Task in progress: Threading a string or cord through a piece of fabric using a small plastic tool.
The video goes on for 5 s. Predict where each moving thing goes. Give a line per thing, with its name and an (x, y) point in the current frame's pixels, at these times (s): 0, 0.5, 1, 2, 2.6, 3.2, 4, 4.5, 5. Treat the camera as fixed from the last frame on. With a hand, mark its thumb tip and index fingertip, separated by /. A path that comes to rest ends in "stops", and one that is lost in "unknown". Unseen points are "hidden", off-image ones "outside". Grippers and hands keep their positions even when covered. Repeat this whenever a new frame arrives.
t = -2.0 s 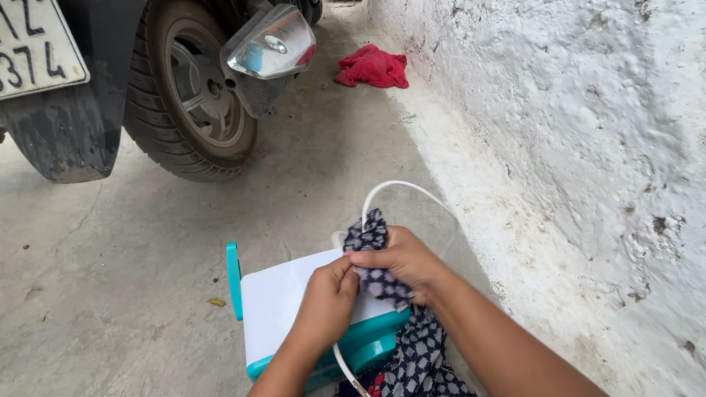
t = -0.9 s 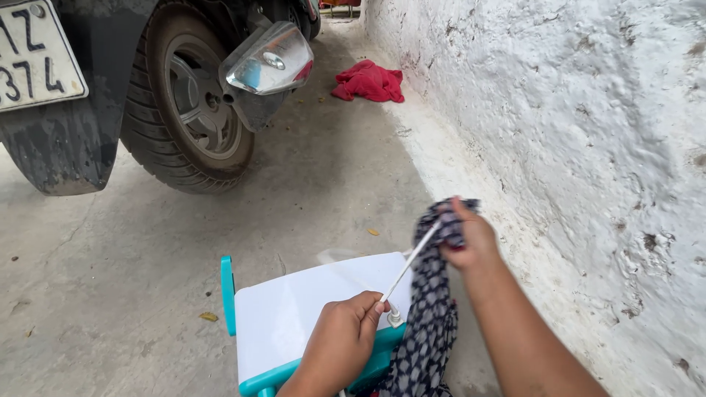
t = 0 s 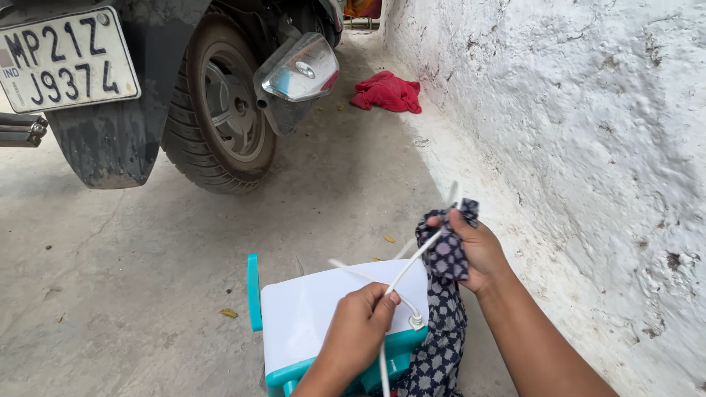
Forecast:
navy patterned cloth: (443, 260) (389, 297) (401, 305) (400, 277) (390, 277) (397, 273) (397, 295) (387, 275) (392, 296)
white power cord: (414, 259) (378, 246) (387, 241) (382, 276) (376, 273) (384, 273) (387, 282) (403, 281) (378, 274)
left hand: (395, 296)/(399, 308) (366, 276)/(378, 286) (380, 290)/(391, 296) (379, 290)/(386, 290) (377, 281)/(381, 278) (386, 284)/(388, 280) (388, 293)/(392, 294) (403, 304)/(404, 305) (380, 280)/(384, 299)
right hand: (448, 212)/(433, 226) (367, 261)/(362, 263) (376, 258)/(377, 266) (389, 230)/(388, 241) (373, 235)/(377, 241) (379, 236)/(383, 242) (384, 246)/(388, 253) (387, 245)/(390, 247) (364, 256)/(375, 260)

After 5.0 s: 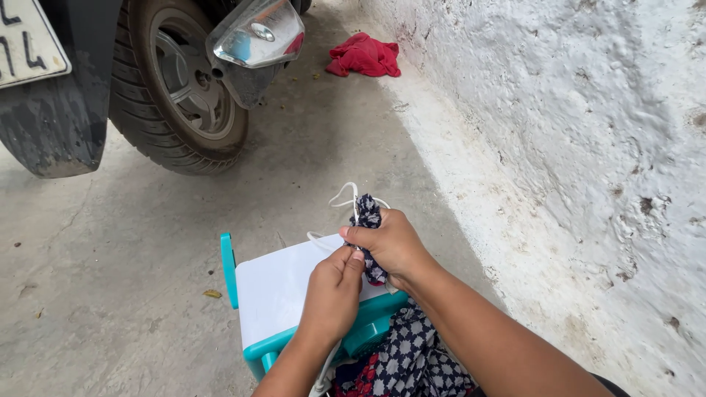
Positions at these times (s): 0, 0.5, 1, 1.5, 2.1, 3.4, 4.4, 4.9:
navy patterned cloth: (373, 268) (396, 227) (377, 249) (394, 223) (378, 270) (408, 241) (379, 263) (376, 256)
white power cord: (357, 247) (383, 241) (364, 243) (378, 236) (370, 212) (383, 236) (363, 225) (361, 236)
left hand: (359, 253)/(365, 271) (376, 270)/(379, 285) (362, 258)/(370, 276) (362, 266)/(371, 285) (358, 258)/(362, 263) (358, 270)/(360, 275) (348, 244)/(354, 254) (351, 244)/(363, 248)
right hand: (342, 230)/(354, 233) (395, 189)/(391, 197) (355, 210)/(356, 225) (396, 187)/(391, 197) (357, 244)/(357, 232) (417, 182)/(414, 188) (366, 235)/(356, 226) (375, 224)/(364, 224)

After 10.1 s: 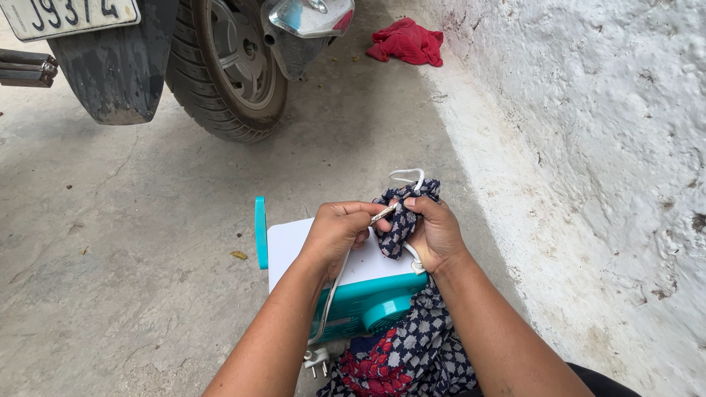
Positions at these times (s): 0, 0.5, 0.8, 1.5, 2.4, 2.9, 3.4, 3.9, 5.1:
white power cord: (383, 214) (384, 215) (389, 212) (397, 191) (391, 204) (388, 213) stops
left hand: (372, 220)/(386, 210) (374, 224)/(389, 213) (383, 222)/(385, 224) (378, 215)/(383, 218) (377, 215)/(385, 226) (376, 218)/(387, 231) (377, 221)/(390, 226) stops

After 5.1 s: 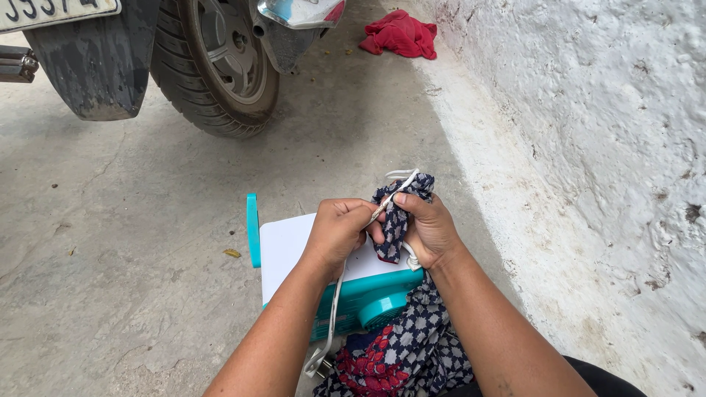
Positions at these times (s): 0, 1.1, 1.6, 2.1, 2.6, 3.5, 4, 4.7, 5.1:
white power cord: (378, 211) (383, 202) stops
right hand: (395, 197)/(393, 191) (394, 196)/(393, 193) (408, 189)/(402, 189) stops

